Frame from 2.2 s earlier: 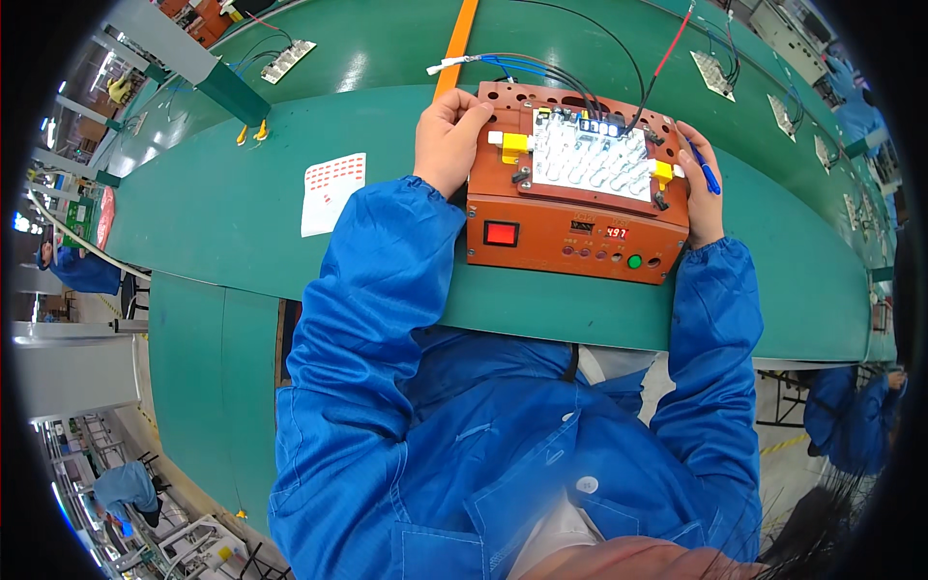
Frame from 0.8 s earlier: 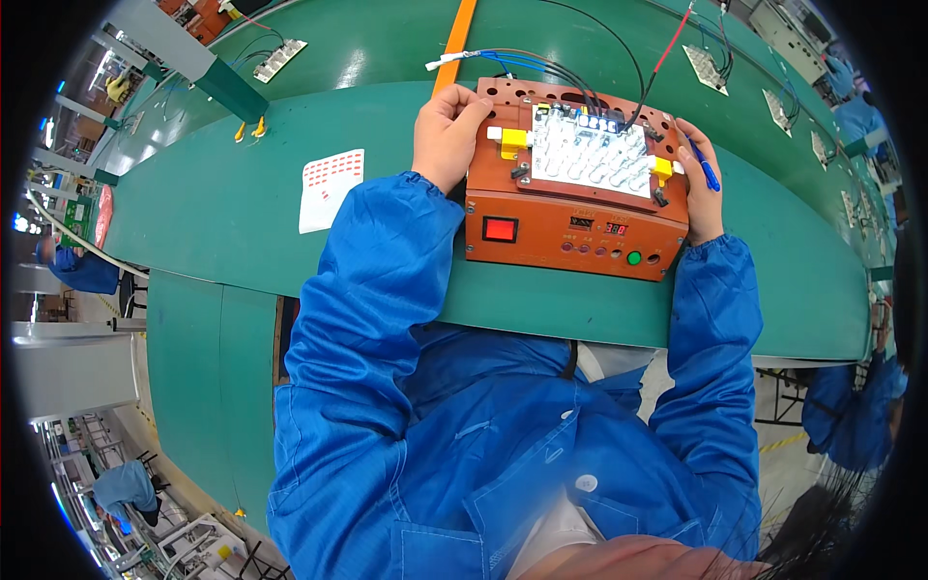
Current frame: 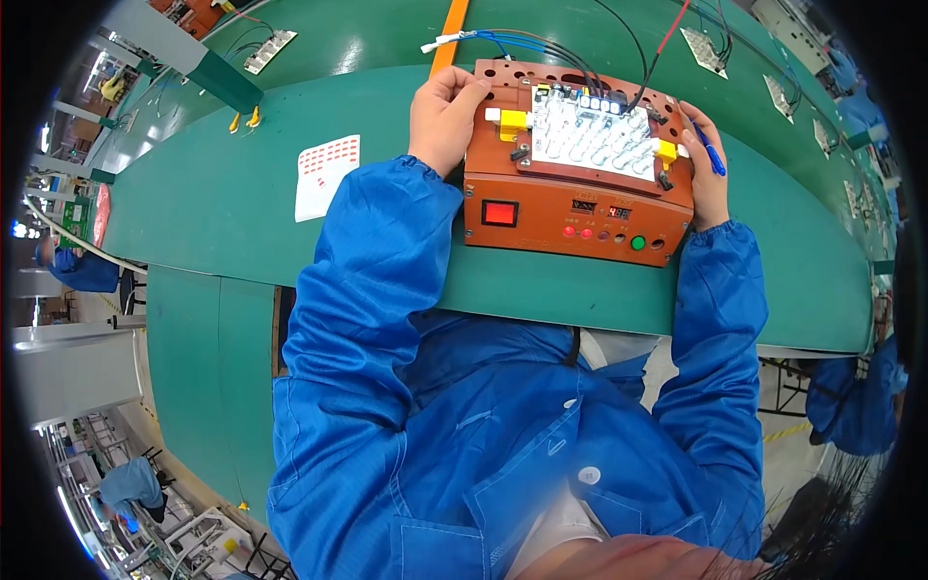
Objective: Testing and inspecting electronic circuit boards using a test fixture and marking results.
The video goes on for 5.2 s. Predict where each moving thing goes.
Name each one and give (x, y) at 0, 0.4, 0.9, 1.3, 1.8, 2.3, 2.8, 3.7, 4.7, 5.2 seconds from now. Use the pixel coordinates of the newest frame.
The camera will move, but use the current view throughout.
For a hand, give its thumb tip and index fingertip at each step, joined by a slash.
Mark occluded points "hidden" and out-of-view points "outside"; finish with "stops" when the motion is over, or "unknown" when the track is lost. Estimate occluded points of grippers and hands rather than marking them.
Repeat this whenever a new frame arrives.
blue marker pen: (710, 151) (710, 150) (706, 154) (709, 160) (710, 162) (709, 160) (709, 162) (626, 249) (707, 258) (723, 185)
left hand: (483, 82)/(481, 91) (485, 80)/(481, 92) (486, 90)/(479, 102) (488, 99)/(479, 111) (488, 98)/(479, 109) (486, 97)/(479, 107) (486, 97)/(479, 107) (521, 145)/(521, 120) (536, 163)/(536, 131) (554, 195)/(565, 127)
right hand: (684, 129)/(681, 105) (684, 130)/(680, 104) (681, 138)/(678, 109) (686, 142)/(679, 111) (684, 142)/(680, 113) (684, 141)/(679, 112) (686, 141)/(679, 112) (642, 229)/(559, 208) (744, 238)/(661, 206) (724, 164)/(698, 138)

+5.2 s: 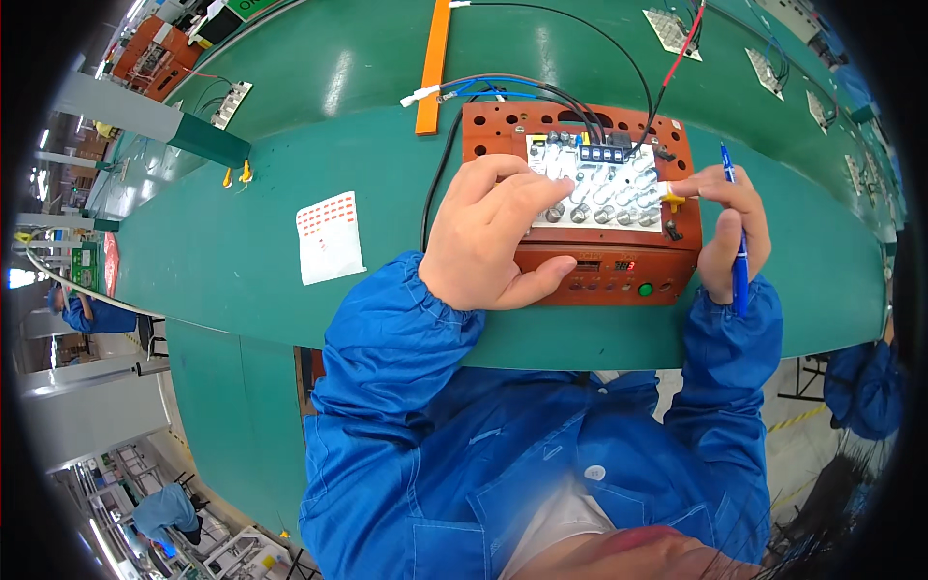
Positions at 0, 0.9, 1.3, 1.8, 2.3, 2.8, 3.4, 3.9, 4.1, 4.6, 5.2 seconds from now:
blue marker pen: (735, 232) (680, 241) (671, 247) (667, 247) (668, 236) (700, 232) (699, 228) (697, 257) (694, 255) (695, 253) hidden
left hand: (557, 254)/(565, 186) (562, 273)/(577, 177) (561, 263)/(564, 169) (561, 258)/(561, 165) unknown
right hand: (736, 212)/(709, 176) (627, 246)/(633, 192) (624, 255)/(624, 198) (619, 262)/(624, 199) (613, 262)/(626, 179) (643, 240)/(668, 161) (648, 221)/(673, 159) (635, 292)/(700, 187) stops

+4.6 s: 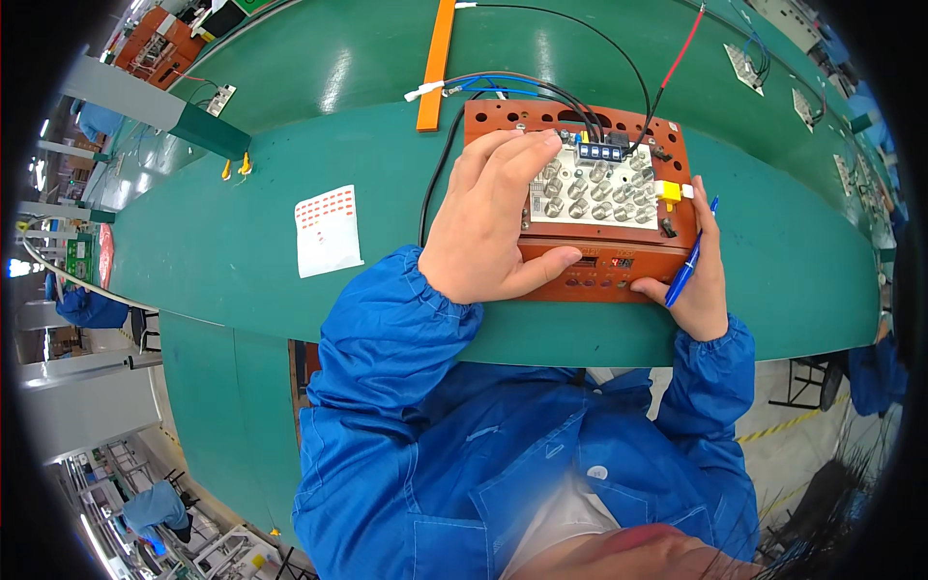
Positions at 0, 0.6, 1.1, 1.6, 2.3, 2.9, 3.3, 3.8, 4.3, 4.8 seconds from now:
blue marker pen: (692, 255) hidden hidden (703, 254) (707, 254) (731, 257) (754, 227) (622, 118) (618, 137) (611, 151)

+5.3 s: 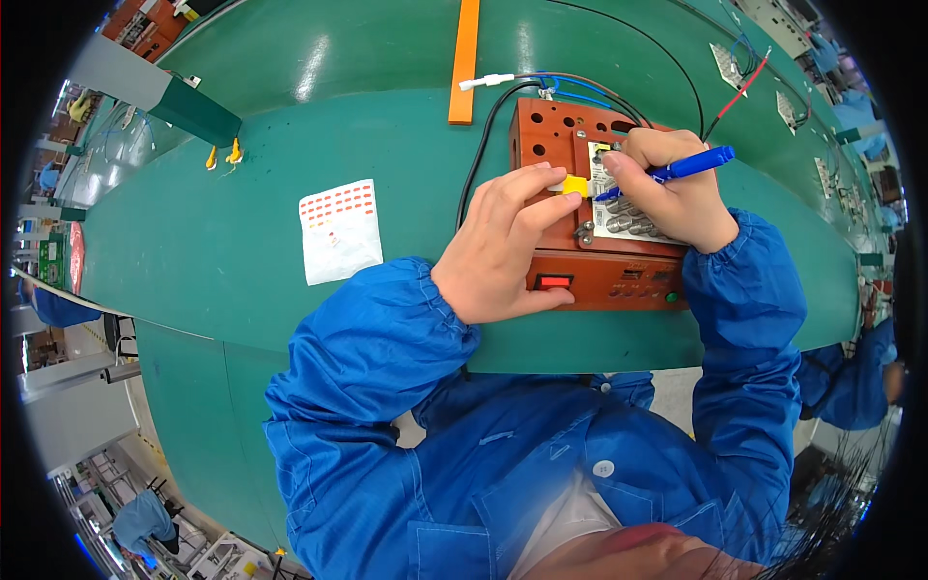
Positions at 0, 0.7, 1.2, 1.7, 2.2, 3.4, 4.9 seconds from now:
blue marker pen: (708, 176) (748, 179) (750, 159) (732, 88) (730, 74) (784, 147) (769, 186)
white circuit board with display and wires: (639, 194) (639, 194) (572, 142) (315, 31) stops
white circuit board with display and wires: (728, 65) (728, 65) (728, 65) (728, 65) (728, 65) (785, 138) (750, 280)

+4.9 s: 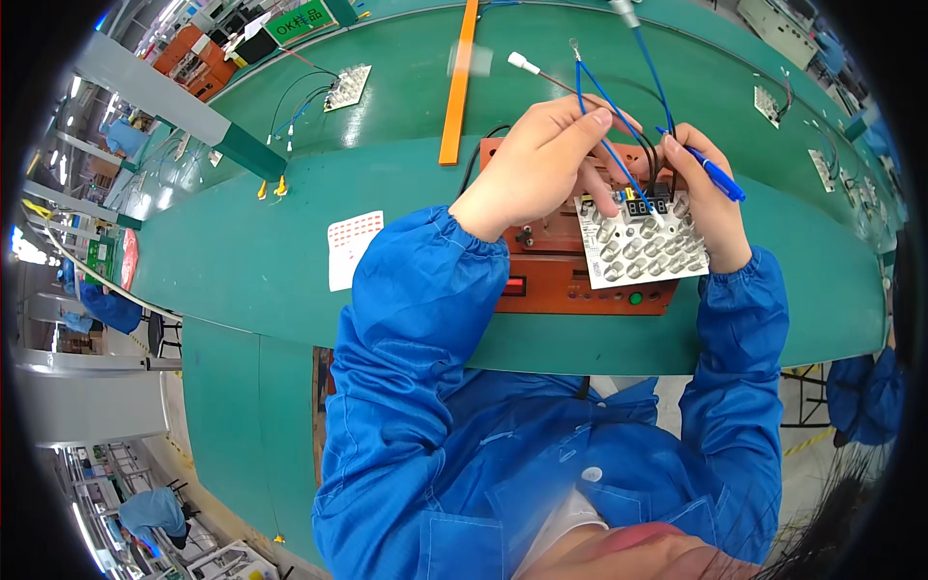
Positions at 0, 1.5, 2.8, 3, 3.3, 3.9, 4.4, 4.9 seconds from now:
blue marker pen: (706, 167) (712, 179) (722, 169) (817, 204) (797, 258) (740, 326) (420, 216) (386, 195)
white circuit board with display and wires: (642, 236) (618, 229) (600, 197) (728, 176) (741, 243) (712, 275) stops
white sheet of red stickers: (352, 246) (352, 246) (352, 246) (352, 246) (368, 246) (372, 245) (376, 243) (385, 244)
left hand: (601, 112)/(628, 132) (620, 122)/(622, 117) (693, 298)/(691, 249) (533, 283)/(516, 230) (362, 268)/(340, 220) (372, 263)/(352, 213) (377, 258)/(345, 210) (385, 258)/(347, 209)
right hand: (664, 139)/(661, 155) (678, 140)/(663, 151) (676, 154)/(693, 155) (758, 173)/(754, 150) (781, 232)/(785, 238) (725, 282)/(750, 256) (384, 223)/(392, 182) (375, 195)/(379, 183)

